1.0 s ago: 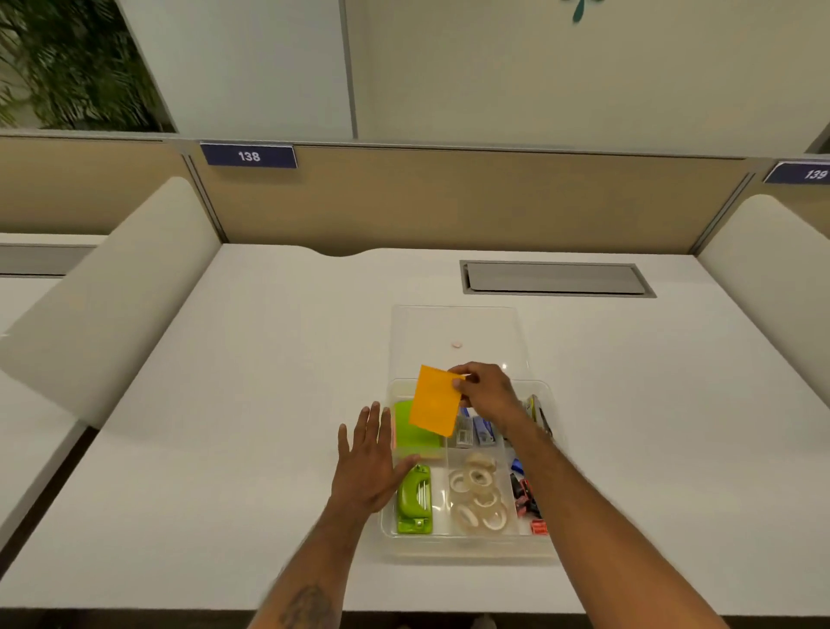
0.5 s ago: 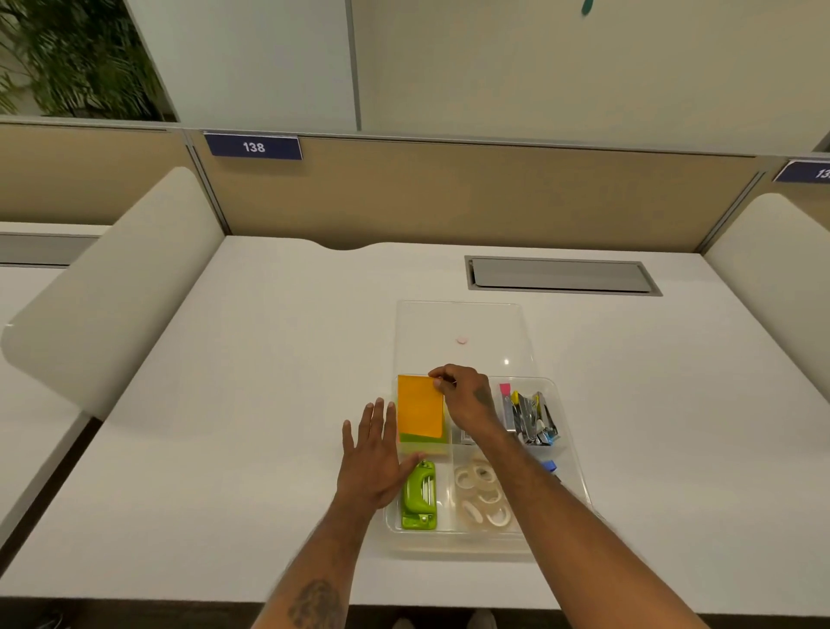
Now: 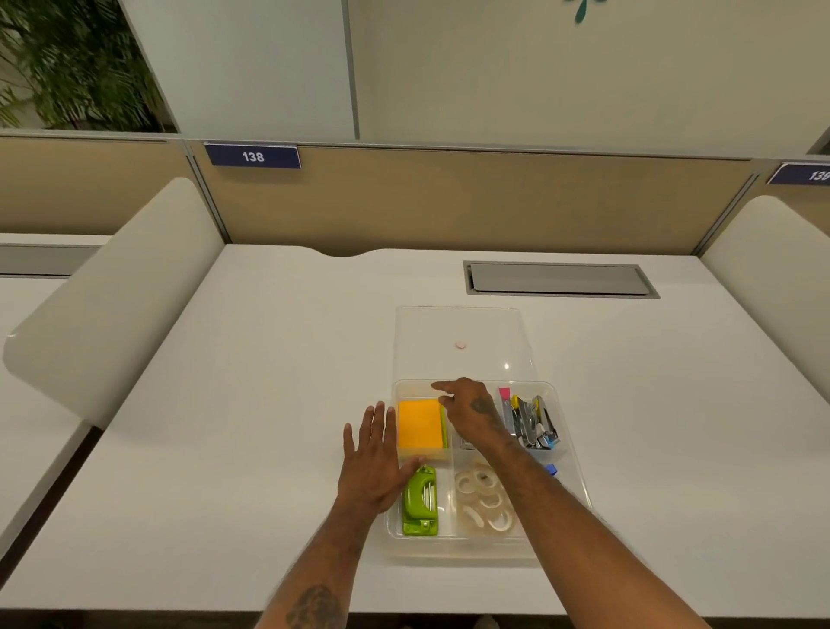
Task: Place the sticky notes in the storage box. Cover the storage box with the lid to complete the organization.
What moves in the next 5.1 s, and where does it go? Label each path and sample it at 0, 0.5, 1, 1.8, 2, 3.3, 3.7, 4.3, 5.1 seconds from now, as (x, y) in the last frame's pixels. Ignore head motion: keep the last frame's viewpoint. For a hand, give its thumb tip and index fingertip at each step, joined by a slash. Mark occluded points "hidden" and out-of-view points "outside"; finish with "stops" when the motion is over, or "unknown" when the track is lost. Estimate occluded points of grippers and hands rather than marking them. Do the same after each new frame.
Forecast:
clear plastic lid: (460, 345) (460, 345) (460, 345) (469, 335) (474, 315) (482, 436) (478, 448) stops
left hand: (420, 455)/(388, 407) (423, 413)/(394, 371) (426, 358)/(397, 342) (424, 303)/(395, 315) (409, 279)/(390, 295) (404, 456)/(389, 420) (397, 470)/(384, 433) (397, 460)/(387, 437) (395, 398)/(392, 419)
right hand: (442, 397)/(435, 385) (492, 368)/(509, 348) (523, 341)/(539, 332) (529, 311)/(539, 321) (559, 295)/(541, 317) (579, 447)/(579, 427) (578, 462)/(580, 443) (578, 473)/(579, 452) (571, 406)/(561, 426)

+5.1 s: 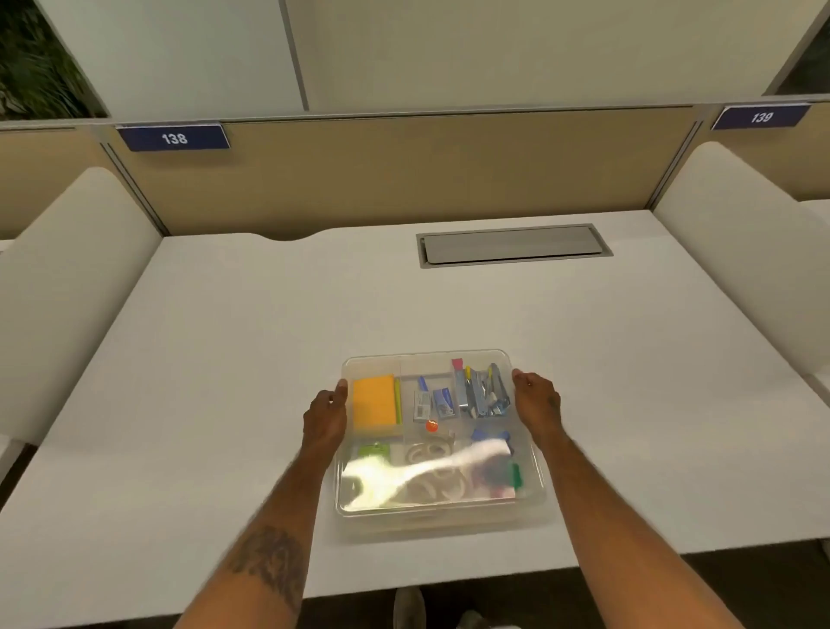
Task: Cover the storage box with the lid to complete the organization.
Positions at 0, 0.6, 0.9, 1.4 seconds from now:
clear plastic lid: (432, 427) (427, 421) (419, 403) (419, 401)
clear compartmented storage box: (434, 440) (430, 433) (422, 416) (422, 413)
left hand: (342, 382)/(344, 403) (347, 344)/(347, 373) (339, 330)/(339, 360) (335, 341)/(335, 355)
right hand: (520, 372)/(513, 392) (499, 336)/(495, 365) (489, 322)/(485, 351) (491, 335)/(491, 363)

